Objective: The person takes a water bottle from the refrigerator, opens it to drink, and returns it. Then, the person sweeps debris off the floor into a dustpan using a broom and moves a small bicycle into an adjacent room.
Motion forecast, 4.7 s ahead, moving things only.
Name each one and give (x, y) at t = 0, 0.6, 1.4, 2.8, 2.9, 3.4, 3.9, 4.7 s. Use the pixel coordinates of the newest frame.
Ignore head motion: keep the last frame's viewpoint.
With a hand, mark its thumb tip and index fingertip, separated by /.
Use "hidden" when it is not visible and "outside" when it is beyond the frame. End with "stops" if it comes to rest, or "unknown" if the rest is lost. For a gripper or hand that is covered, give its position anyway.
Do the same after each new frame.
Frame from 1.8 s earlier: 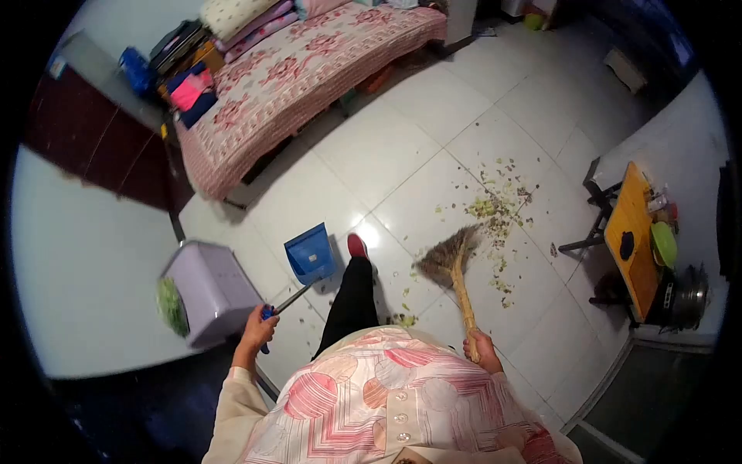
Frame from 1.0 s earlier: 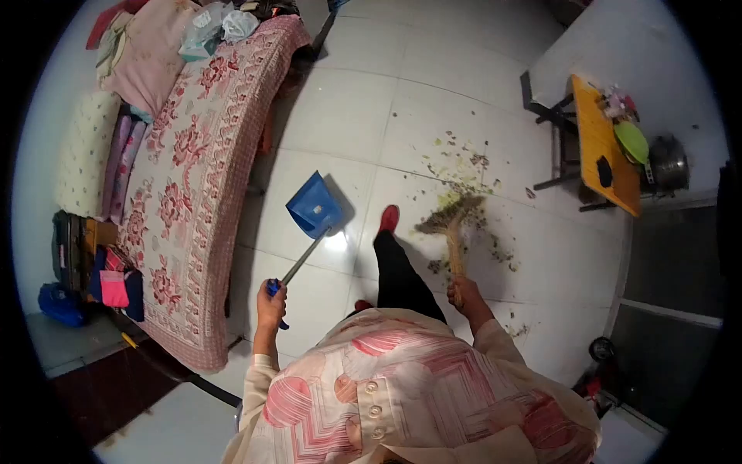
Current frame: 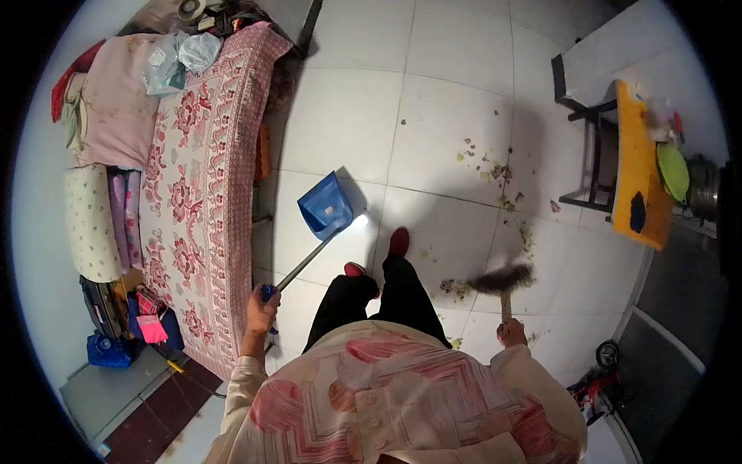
straw hand broom: (504, 285) (404, 124) (497, 199) (545, 52) (527, 16) (553, 84) (575, 86) (612, 274)
blue long-handled dustpan: (326, 210) (314, 154) (417, 69) (512, 34) (511, 25) (514, 23) (528, 41) (603, 155)
pile of vegetable scraps: (504, 203) (512, 209) (540, 248) (537, 273) (537, 273) (537, 273) (537, 273) (564, 300)
left hand: (278, 294)/(275, 291) (277, 239)/(274, 230) (345, 93)/(350, 90) (456, 14)/(457, 13) (456, 6)/(457, 5) outside outside (596, 91)/(595, 86)
right hand: (509, 315)/(509, 321) (431, 188)/(431, 185) (482, 231)/(479, 233) (540, 92)/(534, 93) (524, 47)/(517, 48) (543, 108)/(537, 110) (561, 114)/(557, 115) (592, 265)/(590, 266)

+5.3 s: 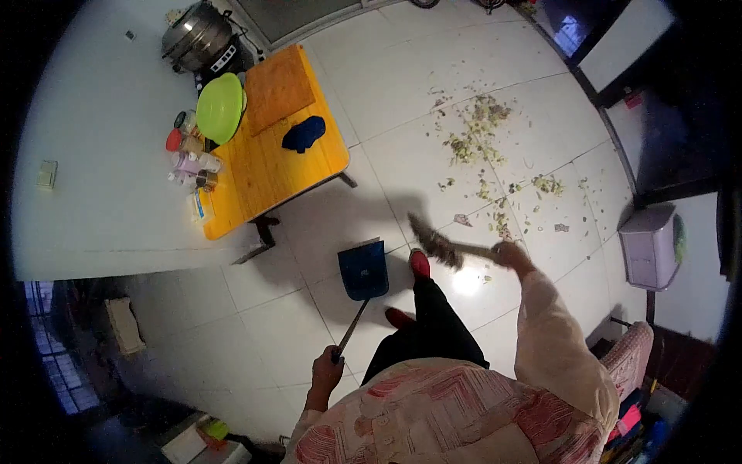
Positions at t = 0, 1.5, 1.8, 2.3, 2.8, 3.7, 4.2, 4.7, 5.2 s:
straw hand broom: (446, 248) (537, 241) (567, 132) (589, 209) (594, 213) (620, 226) (630, 260) (644, 145) (656, 188)
blue long-handled dustpan: (364, 273) (449, 214) (482, 172) (502, 145) (516, 140) (571, 151) (586, 159) (611, 147) (613, 140)
left hand: (344, 361)/(337, 352) (408, 269)/(403, 259) (446, 224)/(440, 216) (462, 176)/(456, 165) (495, 155)/(485, 148) (552, 172)/(548, 165) (585, 162)/(578, 155) (622, 159)/(616, 153) (619, 157)/(613, 152)
right hand: (493, 259)/(493, 256) (527, 236)/(527, 239) (563, 156)/(565, 158) (574, 267)/(574, 264) (582, 219)/(579, 222) (617, 267)/(615, 266) (626, 266)/(627, 267) (645, 167)/(643, 167) (657, 208)/(656, 209)

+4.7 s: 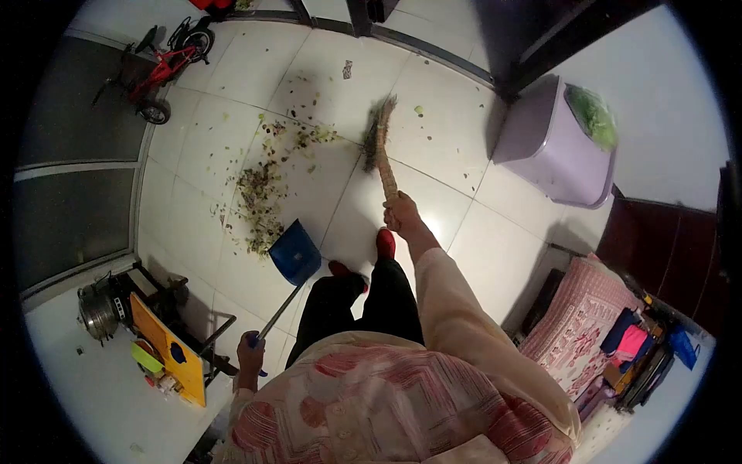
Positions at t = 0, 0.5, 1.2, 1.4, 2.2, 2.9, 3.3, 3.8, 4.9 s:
straw hand broom: (380, 147) (462, 182) (294, 69) (322, 58) (259, 142) (259, 79) (239, 126) (275, 206) (253, 285)
blue long-handled dustpan: (296, 255) (293, 242) (269, 226) (268, 223) (346, 200) (382, 207) (371, 191) (359, 238) (339, 279)
left hand: (262, 342)/(257, 335) (269, 325)/(264, 319) (259, 298)/(256, 297) (270, 297)/(267, 298) (421, 235)/(425, 241) (463, 200)/(473, 205) (458, 166)/(466, 169) (429, 222)/(435, 232) (393, 278)/(402, 283)
right hand: (387, 206)/(392, 198) (468, 232)/(464, 238) (339, 118)/(345, 98) (354, 94)/(356, 87) (320, 85)/(307, 90) (274, 36)/(279, 37) (266, 76)/(271, 80) (272, 160)/(277, 157) (247, 249)/(248, 247)

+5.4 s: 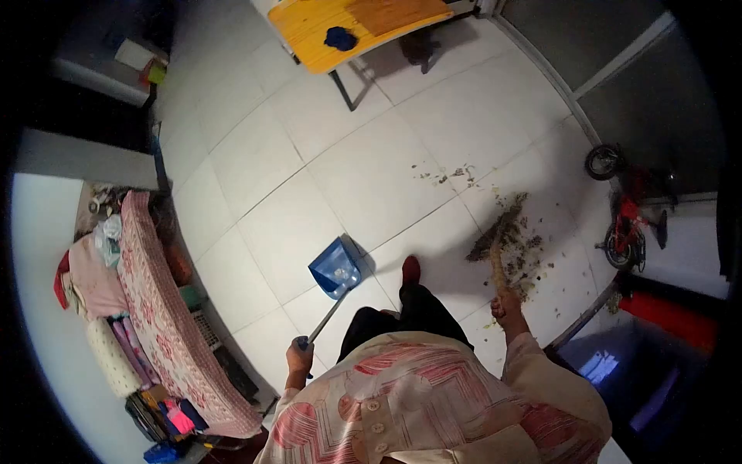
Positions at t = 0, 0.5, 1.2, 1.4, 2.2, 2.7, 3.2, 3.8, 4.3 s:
straw hand broom: (496, 240) (407, 145) (512, 147) (478, 76) (570, 156) (530, 283) (537, 259) (589, 144) (577, 76)
blue long-handled dustpan: (336, 270) (354, 195) (351, 146) (372, 133) (469, 92) (473, 124) (493, 135) (500, 109) (478, 92)
pile of vegetable scraps: (518, 249) (516, 243) (516, 243) (516, 243) (516, 243) (516, 243) (516, 243) (549, 179) (531, 108)
left hand: (312, 344)/(304, 340) (302, 267)/(296, 260) (292, 190)/(290, 185) (307, 169)/(303, 165) (411, 90)/(406, 88) (411, 117)/(409, 111) (446, 120)/(442, 113) (463, 128)/(455, 123) (451, 104)/(445, 99)
right hand: (500, 287)/(496, 287) (434, 180)/(432, 184) (502, 189)/(499, 191) (482, 114)/(479, 116) (568, 193)/(565, 193) (497, 312)/(492, 312) (530, 254)/(531, 260) (582, 155)/(583, 158) (592, 116)/(589, 116)

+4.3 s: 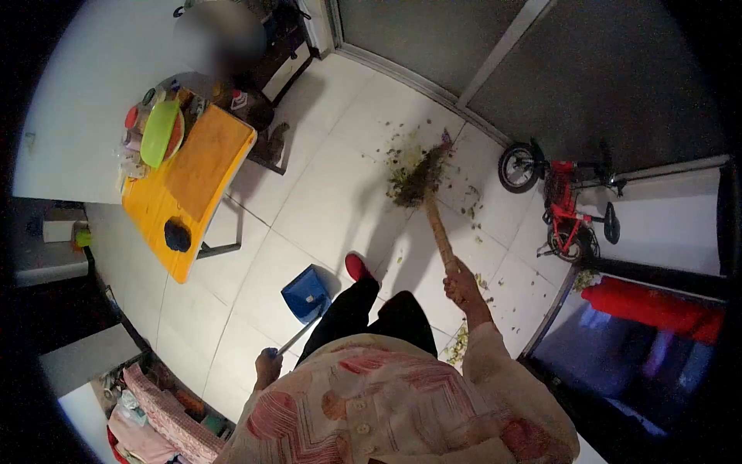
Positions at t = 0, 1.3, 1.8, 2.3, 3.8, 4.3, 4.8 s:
straw hand broom: (427, 191) (502, 230) (399, 70) (388, 31) (492, 85) (497, 123) (422, 79)
blue long-handled dustpan: (306, 296) (347, 149) (318, 94) (331, 81) (370, 96) (372, 104) (389, 110)
pile of vegetable scraps: (415, 168) (484, 274) stops
left hand: (280, 356)/(274, 349) (304, 218)/(296, 212) (276, 151)/(270, 147) (286, 121)/(282, 119) (308, 104)/(307, 103) (312, 107)/(310, 107) (335, 114)/(332, 114)
right hand: (449, 269)/(450, 256) (523, 279)/(519, 284) (437, 123)/(435, 129) (417, 52)/(415, 55) (495, 126)/(487, 127) (490, 160)/(484, 160) (431, 117)/(428, 118)

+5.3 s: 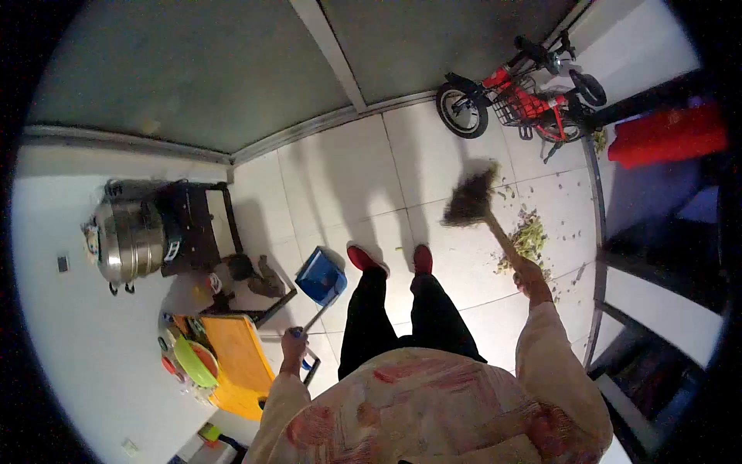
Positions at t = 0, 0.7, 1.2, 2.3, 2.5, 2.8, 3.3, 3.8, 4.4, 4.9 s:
straw hand broom: (482, 209) (355, 306) (426, 301) (416, 276) (473, 287) (423, 297) (464, 304) (592, 242) (559, 177) (621, 189)
blue long-handled dustpan: (321, 278) (329, 331) (321, 362) (316, 348) (321, 351) (336, 355) (371, 348) (461, 300) (497, 194) (529, 156)
pile of vegetable scraps: (527, 238) (527, 238) (527, 238) (527, 238) (527, 238) (527, 238) (527, 238) (550, 262) (610, 213) (617, 207)
left hand: (306, 333)/(302, 328) (322, 394)/(319, 392) (330, 414)/(327, 412) (322, 399)/(320, 396) (320, 398)/(318, 395) (321, 399)/(320, 396) (353, 403)/(350, 401) (433, 381)/(424, 377) (465, 271)/(457, 261) (496, 193)/(491, 185)
right hand: (517, 262)/(514, 262) (398, 339)/(398, 328) (456, 327)/(453, 334) (453, 313)/(453, 312) (483, 318)/(481, 323) (443, 349)/(446, 335) (504, 325)/(499, 320) (590, 280)/(588, 276) (579, 225)/(574, 220) (619, 231)/(614, 230)

